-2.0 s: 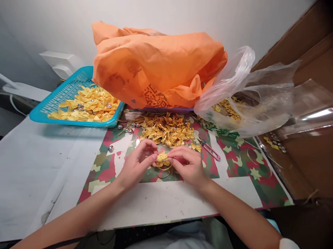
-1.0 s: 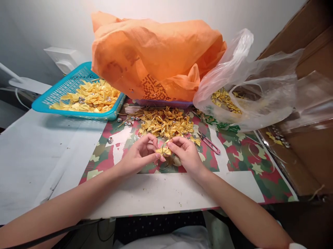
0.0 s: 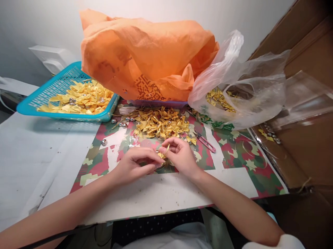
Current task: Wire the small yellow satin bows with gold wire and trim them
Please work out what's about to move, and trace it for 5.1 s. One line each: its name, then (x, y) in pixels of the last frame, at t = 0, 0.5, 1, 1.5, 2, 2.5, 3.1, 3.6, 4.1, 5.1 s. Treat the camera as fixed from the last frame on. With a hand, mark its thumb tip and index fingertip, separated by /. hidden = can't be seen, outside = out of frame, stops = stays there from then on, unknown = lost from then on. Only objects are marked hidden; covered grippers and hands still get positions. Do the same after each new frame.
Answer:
pink thread snips: (205, 142) (204, 140) (193, 147) (170, 153) (171, 154) (171, 154) (171, 153) (177, 155) (177, 155) (171, 155)
left hand: (160, 164)/(162, 165) (161, 161)/(166, 155) (161, 160)/(166, 151) (159, 158)/(164, 148) (159, 158)/(164, 147) (158, 156)/(161, 143) (160, 155)/(162, 149) (159, 156)/(157, 155) (160, 155)/(163, 152) (160, 158)/(166, 147)
right hand: (158, 149)/(162, 147) (202, 141)/(204, 139) (195, 148)/(189, 146) (171, 157)/(171, 148) (172, 157)/(172, 148) (171, 157)/(172, 148) (172, 156)/(173, 148) (175, 157)/(173, 149) (175, 157)/(174, 151) (170, 157)/(170, 150)

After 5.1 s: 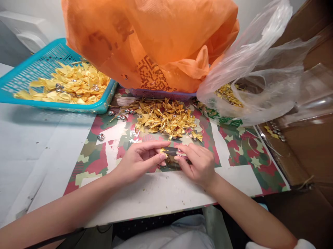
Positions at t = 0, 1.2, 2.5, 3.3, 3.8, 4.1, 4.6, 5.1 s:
pink thread snips: (178, 153) (187, 148) (188, 152) (193, 139) (191, 148) (191, 147) (178, 156) (179, 154)
yellow satin bow with gold loop: (163, 152) (166, 148) (137, 147) (145, 153) hidden hidden hidden hidden
left hand: (167, 156)/(171, 144) (165, 156)/(168, 161) (140, 133)/(141, 149) (155, 141)/(158, 137) (167, 146)/(166, 139) (168, 147)/(164, 147) (168, 156)/(165, 147) (170, 158)/(169, 148)
right hand: (178, 155)/(176, 147) (190, 150)/(184, 151) (180, 155)/(189, 157) (171, 146)/(190, 149) (170, 153)/(189, 158) (168, 152)/(187, 158) (176, 158)/(185, 163) (175, 154)/(184, 161)

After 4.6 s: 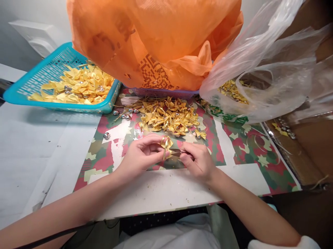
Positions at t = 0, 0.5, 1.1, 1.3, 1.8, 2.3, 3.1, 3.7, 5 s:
pink thread snips: (181, 154) (182, 151) (182, 151) (182, 151) (182, 153) (186, 147) (184, 157) (179, 157) (214, 138)
left hand: (171, 153)/(168, 144) (172, 156)/(172, 146) (171, 156)/(172, 145) (171, 157)/(172, 146) (173, 157)/(173, 147) (172, 159)/(173, 145) (170, 149)/(165, 150) (171, 148)/(166, 151) (162, 148)/(167, 143)
right hand: (179, 155)/(188, 161) (178, 151)/(187, 159) (178, 151)/(188, 159) (179, 152)/(190, 160) (176, 152)/(188, 161) (181, 147)/(191, 157) (178, 160)/(189, 162) (172, 161)/(187, 161) (207, 136)/(214, 144)

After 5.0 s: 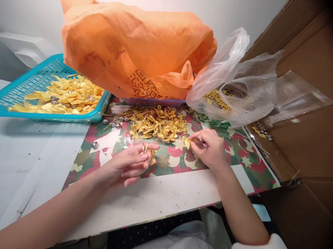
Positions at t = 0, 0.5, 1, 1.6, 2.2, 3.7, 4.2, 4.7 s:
pink thread snips: (201, 143) (178, 180) (182, 150) (175, 159) (176, 155) (188, 138) (191, 140) (188, 140)
yellow satin bow with gold loop: (152, 158) hidden hidden hidden hidden (162, 168) (137, 152) (139, 151)
yellow satin bow with gold loop: (153, 155) hidden hidden hidden hidden (163, 167) (152, 148) (155, 148)
yellow satin bow with gold loop: (186, 142) (167, 164) (163, 162) (162, 162) (162, 160) (162, 169) (160, 152) (159, 153)
yellow satin bow with gold loop: hidden hidden hidden hidden hidden (183, 138) (169, 156) (166, 159)
left hand: (151, 154)/(157, 149) (167, 162)/(166, 155) (164, 163)/(160, 154) (163, 164)/(161, 152) (163, 161)/(159, 151) (154, 162)/(170, 157) (167, 168)/(166, 144) (167, 161)/(166, 166)
right hand: (195, 141)/(200, 149) (173, 163)/(178, 174) (184, 158)/(184, 161) (170, 162)/(178, 165) (173, 157)/(184, 163) (182, 141)/(186, 143) (173, 155)/(188, 152) (174, 156)/(185, 153)

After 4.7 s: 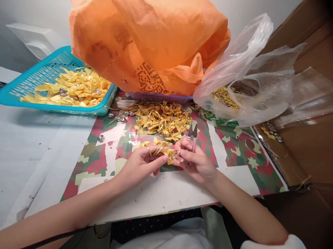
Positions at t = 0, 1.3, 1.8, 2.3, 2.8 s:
pink thread snips: (194, 137) (179, 156) stops
left hand: (172, 157)/(170, 163) (168, 155)/(160, 163) (170, 160)/(165, 160) (168, 157)/(163, 157) (167, 156)/(160, 162)
right hand: (179, 153)/(190, 151) (173, 158)/(185, 164) (173, 156)/(183, 163) (175, 156)/(184, 162) (175, 157)/(186, 163)

